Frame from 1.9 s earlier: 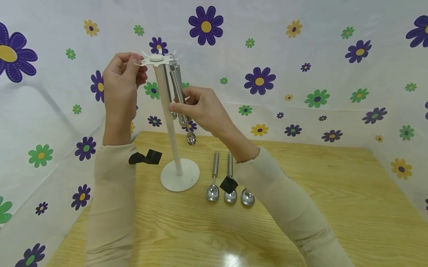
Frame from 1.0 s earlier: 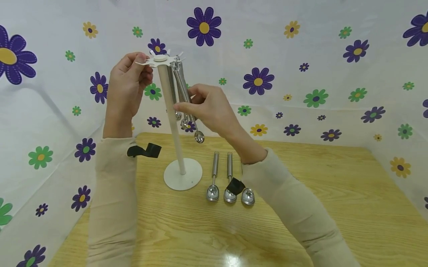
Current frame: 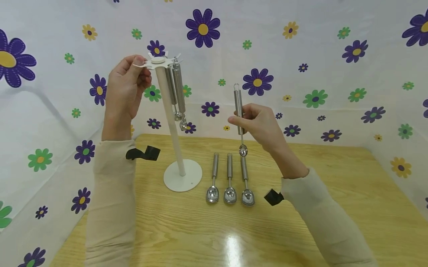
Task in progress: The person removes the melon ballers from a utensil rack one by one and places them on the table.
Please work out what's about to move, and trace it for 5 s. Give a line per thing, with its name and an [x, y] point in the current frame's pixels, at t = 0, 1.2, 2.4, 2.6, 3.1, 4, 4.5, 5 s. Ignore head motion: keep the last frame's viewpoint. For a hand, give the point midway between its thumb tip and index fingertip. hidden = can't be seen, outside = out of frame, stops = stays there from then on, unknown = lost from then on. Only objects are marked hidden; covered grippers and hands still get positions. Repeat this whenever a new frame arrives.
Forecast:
small oval steel melon baller: [240, 120] [276, 151] [262, 173] [262, 174] [261, 179] stops
right hand: [232, 120] [268, 149] [258, 168] [259, 169] [258, 173] [257, 174] [257, 174] [259, 169]

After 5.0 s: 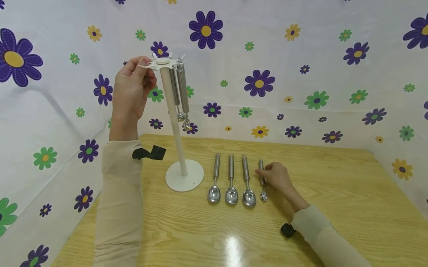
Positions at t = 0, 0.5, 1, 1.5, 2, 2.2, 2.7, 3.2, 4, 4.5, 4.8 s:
round steel melon baller: [183, 97] [183, 97] [183, 97] [183, 97] [185, 99] [187, 100] [197, 102] [219, 105] [238, 145] [240, 165] [244, 169]
left hand: [153, 62] [152, 61] [144, 60] [153, 64] [153, 66] [153, 65] stops
right hand: [260, 170] [250, 152] [228, 123] [202, 94] [184, 91] [184, 94] [191, 97] [212, 100] [234, 137] [235, 155] [239, 160]

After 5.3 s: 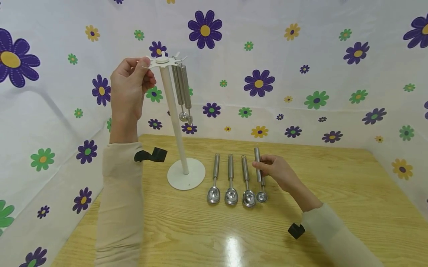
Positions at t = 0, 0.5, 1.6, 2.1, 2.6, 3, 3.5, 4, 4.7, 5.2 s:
round steel melon baller: [259, 174] [273, 176] [276, 181] [275, 181] [274, 181] [273, 182] stops
right hand: [253, 163] [267, 165] [270, 171] [269, 171] [269, 173] [268, 173] [269, 173] [272, 167] [241, 135] [214, 108]

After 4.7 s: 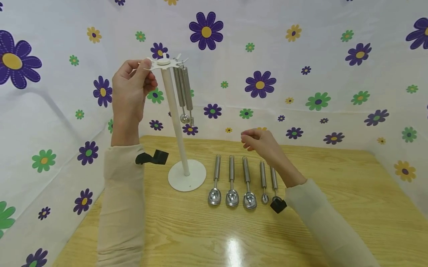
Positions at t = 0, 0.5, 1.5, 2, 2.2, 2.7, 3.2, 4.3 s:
small oval steel melon baller: [188, 96] [188, 96] [182, 99] [196, 96] [207, 92] [235, 107] [251, 117] [276, 157]
right hand: [242, 136] [215, 109] [181, 90] [191, 92] [204, 88] [231, 101] [246, 111] [272, 146]

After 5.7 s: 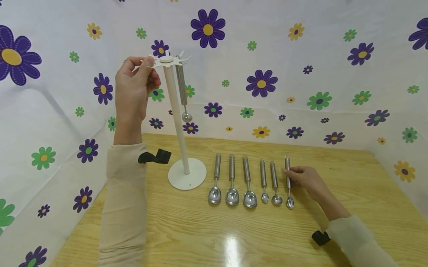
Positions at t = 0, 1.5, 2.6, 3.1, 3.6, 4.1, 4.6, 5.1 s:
small oval steel melon baller: [288, 182] [288, 186] [291, 191] stops
round steel melon baller: [183, 92] [183, 92] [183, 92] [183, 92] [183, 92] [183, 92] [183, 93] [195, 92]
right hand: [283, 171] [282, 175] [268, 152] [239, 126] [215, 94] [197, 81] [183, 86] [192, 90]

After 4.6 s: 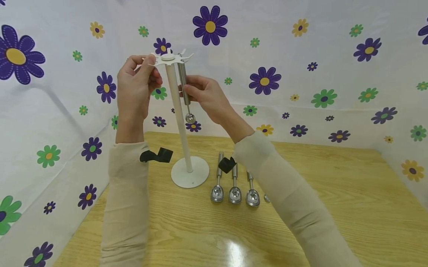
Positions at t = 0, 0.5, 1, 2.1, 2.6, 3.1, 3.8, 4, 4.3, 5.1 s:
round steel melon baller: [185, 91] [197, 90] [197, 92] [232, 97] [259, 117] [279, 139] [283, 169] [285, 173] [291, 177] [305, 183]
right hand: [185, 84] [194, 88] [194, 89] [228, 95] [254, 114] [274, 134] [276, 162] [278, 165] [284, 168] [300, 173]

